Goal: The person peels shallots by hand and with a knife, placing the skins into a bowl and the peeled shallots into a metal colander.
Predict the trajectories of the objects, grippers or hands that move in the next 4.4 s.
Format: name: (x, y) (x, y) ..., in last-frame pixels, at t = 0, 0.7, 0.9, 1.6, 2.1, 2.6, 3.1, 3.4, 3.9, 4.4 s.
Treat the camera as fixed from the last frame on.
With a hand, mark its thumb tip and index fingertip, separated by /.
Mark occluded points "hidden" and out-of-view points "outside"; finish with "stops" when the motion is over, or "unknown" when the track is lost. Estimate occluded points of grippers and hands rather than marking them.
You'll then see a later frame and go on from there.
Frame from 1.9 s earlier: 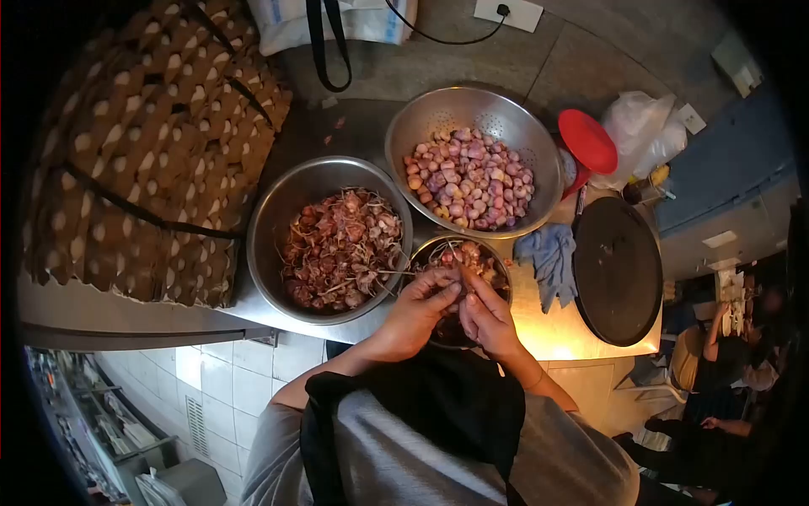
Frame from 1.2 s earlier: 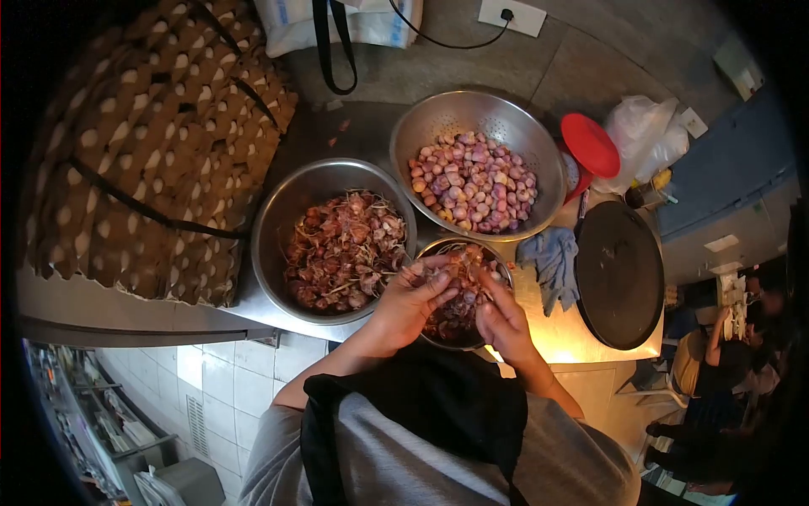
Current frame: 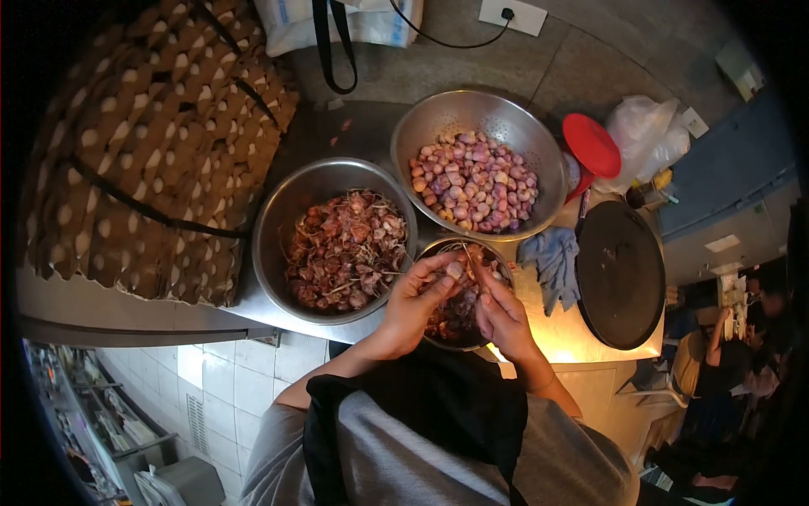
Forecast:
left hand: (451, 280)/(452, 257) (452, 288)/(456, 267) (451, 282)/(457, 261) (451, 286)/(456, 270) (452, 283)/(459, 266) (454, 284)/(457, 267) (449, 281)/(446, 269) (448, 282)/(453, 266) (454, 292)/(454, 268) (461, 294)/(454, 261)
right hand: (482, 299)/(479, 266) (482, 305)/(470, 278) (489, 303)/(475, 272) (473, 307)/(473, 273) (486, 294)/(478, 270) (486, 302)/(477, 273) (490, 297)/(470, 276) (496, 293)/(469, 279) (490, 297)/(482, 267) (482, 303)/(473, 281)

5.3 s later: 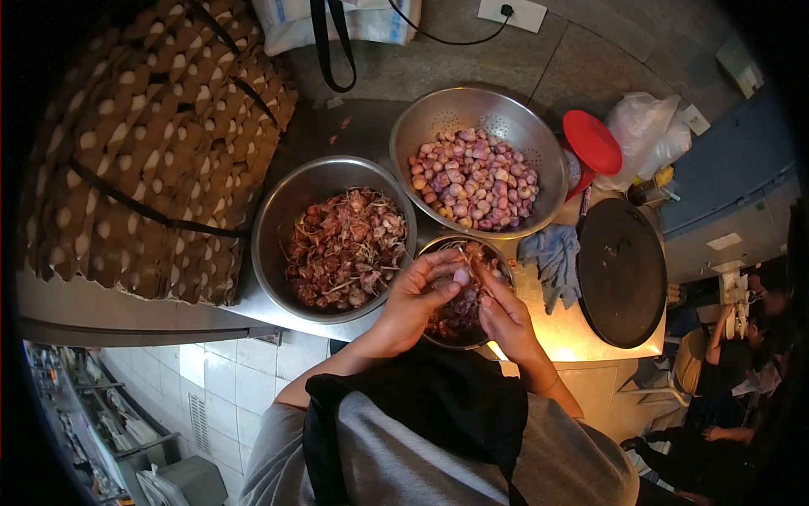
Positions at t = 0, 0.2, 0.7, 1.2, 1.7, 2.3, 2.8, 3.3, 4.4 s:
left hand: (458, 286)/(455, 255) (458, 288)/(452, 253) (457, 289)/(451, 255) (455, 287)/(447, 251) (445, 274)/(452, 252) (448, 282)/(444, 265) (447, 273)/(448, 260) (454, 212)/(458, 195) (370, 213)/(364, 194)
right hand: (485, 301)/(476, 270) (483, 300)/(475, 272) (488, 291)/(484, 261) (481, 303)/(473, 280) (490, 290)/(482, 261) (472, 307)/(468, 274) (480, 304)/(469, 274) (493, 288)/(491, 258) (488, 290)/(474, 273)

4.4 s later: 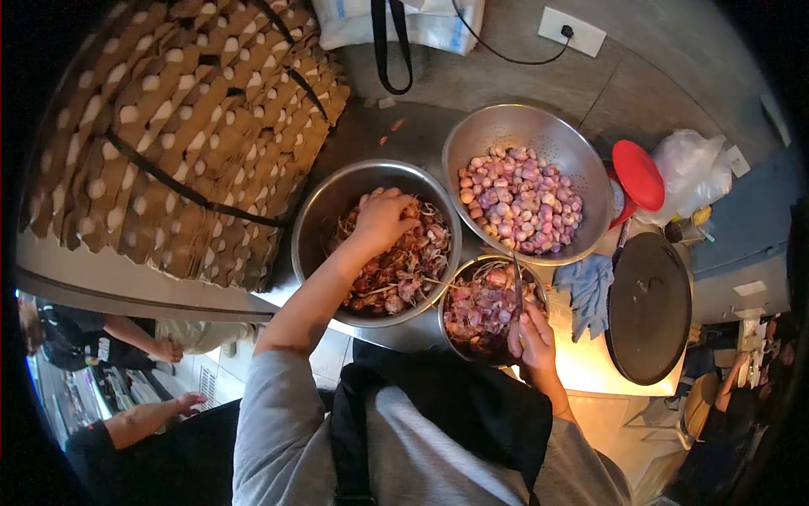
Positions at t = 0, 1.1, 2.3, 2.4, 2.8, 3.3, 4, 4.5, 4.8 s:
small paring knife: (518, 299) (506, 308) (527, 290) (539, 293) (522, 297) (533, 290) (513, 304) (513, 299) (519, 288)
pinkish purple shallot: (407, 209) (489, 267) (494, 287) (492, 291) (513, 297) (507, 296) (495, 284) (501, 297) (505, 302)
left hand: (417, 222)/(413, 202) (482, 272)/(485, 260) (495, 300)/(499, 283) (493, 306)/(496, 283) (510, 304)/(512, 280) (508, 300)/(515, 279) (499, 290)/(499, 271) (501, 309)/(496, 288) (501, 316)/(502, 293)
right hand: (524, 315)/(512, 296) (513, 331)/(512, 301) (532, 302)/(528, 293) (540, 300)/(539, 291) (526, 312)/(527, 301) (544, 306)/(535, 299) (518, 328)/(514, 297) (515, 310)/(512, 291) (527, 302)/(518, 295)

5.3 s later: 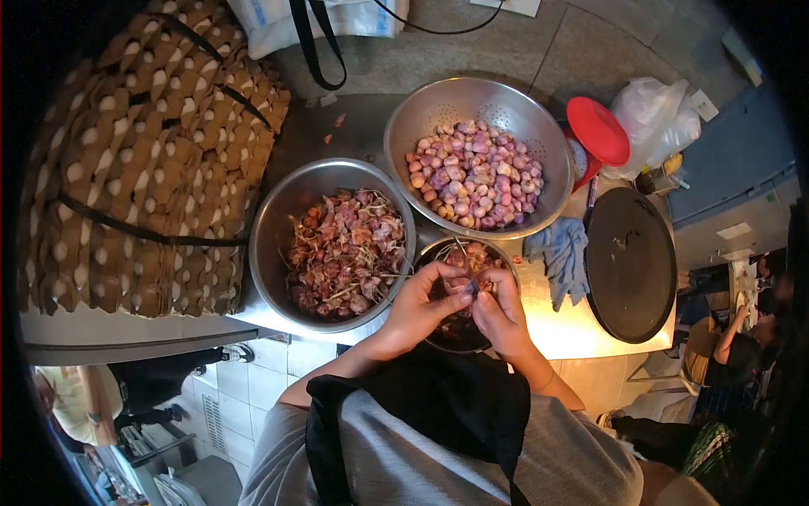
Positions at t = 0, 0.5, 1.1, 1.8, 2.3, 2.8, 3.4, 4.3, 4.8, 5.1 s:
small paring knife: (475, 281) (498, 273) (479, 288) (491, 275) (506, 275) (480, 289) (496, 281) (483, 285) (491, 279) (487, 278)
pinkish purple shallot: (464, 288) (459, 287) (458, 282) (462, 275) (454, 270) (453, 266) (462, 273) (458, 270) (463, 272) (462, 276)
left hand: (466, 297)/(465, 275) (457, 293)/(466, 277) (462, 296)/(455, 257) (456, 285)/(452, 256) (443, 270)/(449, 257) (452, 279)/(439, 253) (456, 286)/(443, 265) (454, 283)/(451, 264) stops
right hand: (482, 294)/(479, 286) (508, 282)/(496, 262) (492, 300)/(476, 274) (497, 289)/(486, 264) (513, 292)/(502, 268) (485, 309)/(481, 273) (499, 288)/(498, 259) (486, 300)/(478, 279) (501, 297)/(491, 265) (495, 292)/(484, 267)

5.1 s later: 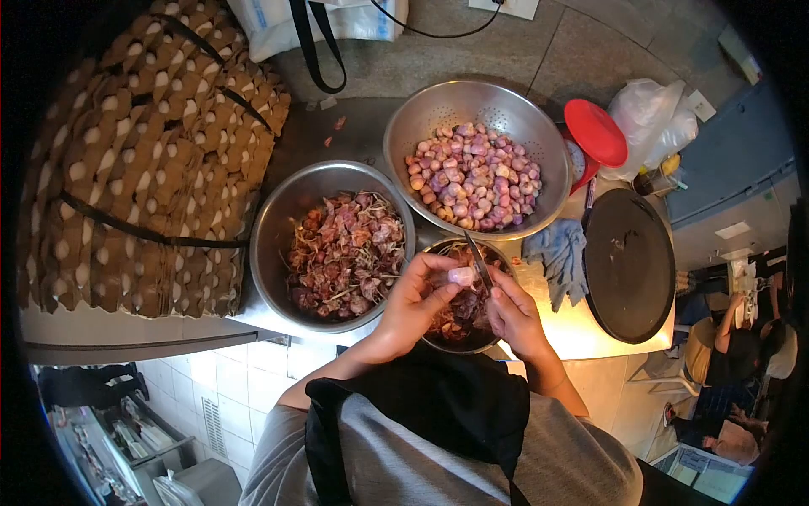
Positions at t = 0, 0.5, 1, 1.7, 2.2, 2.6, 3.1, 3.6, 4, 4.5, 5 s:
pinkish purple shallot: (461, 276) (453, 273) (460, 272) (466, 274) (464, 275) (461, 278) (454, 273) (468, 213) hidden hidden hidden
left hand: (456, 287)/(456, 266) (453, 275)/(448, 264) (451, 276)/(449, 261) (453, 279)/(452, 265) (453, 280)/(448, 266) (454, 282)/(444, 269) (442, 274)/(443, 266) (454, 210)/(459, 193) (338, 179)/(340, 166) (343, 222)/(338, 214) (314, 265)/(316, 241)

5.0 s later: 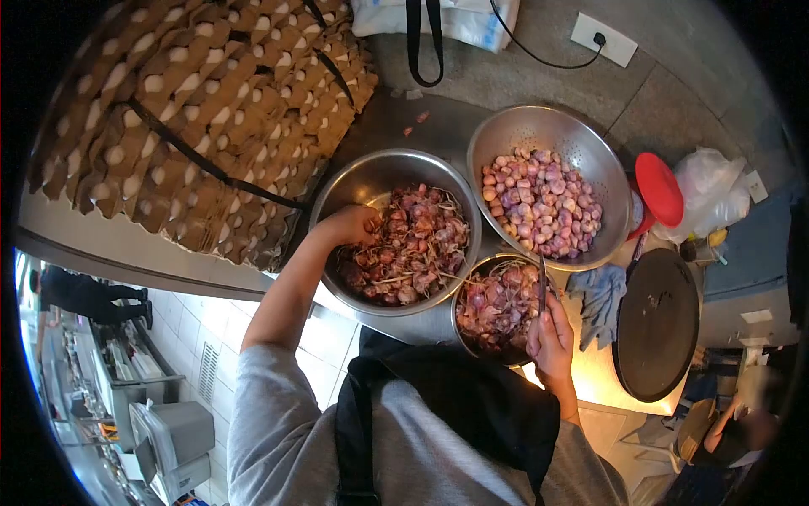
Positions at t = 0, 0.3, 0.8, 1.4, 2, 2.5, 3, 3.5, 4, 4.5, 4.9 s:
small paring knife: (542, 300) (544, 299) (538, 297) (526, 306) (559, 302) (534, 307) (539, 311) (524, 312) (536, 302) (548, 300) (537, 312)
reddish shallot: hidden (372, 235) (413, 221) (515, 299) (502, 302) (519, 308) (511, 290) (516, 298) (521, 302) (522, 306) (518, 291)
left hand: (371, 245)/(378, 223) (370, 255)/(376, 229) (403, 230)/(412, 210) (510, 309)/(514, 291) (503, 310)/(503, 299) (517, 320)/(520, 294) (508, 291)/(517, 273) (515, 308)/(516, 289) (522, 313)/(523, 279) (519, 318)/(521, 282) (508, 293)/(515, 280)
right hand: (545, 313)/(539, 290) (546, 313)/(541, 289) (540, 315)/(534, 290) (528, 324)/(528, 294) (566, 314)/(560, 299) (537, 326)/(533, 311) (539, 336)/(546, 298) (524, 334)/(527, 305) (541, 320)/(536, 301) (550, 312)/(549, 292) (541, 331)/(538, 295)

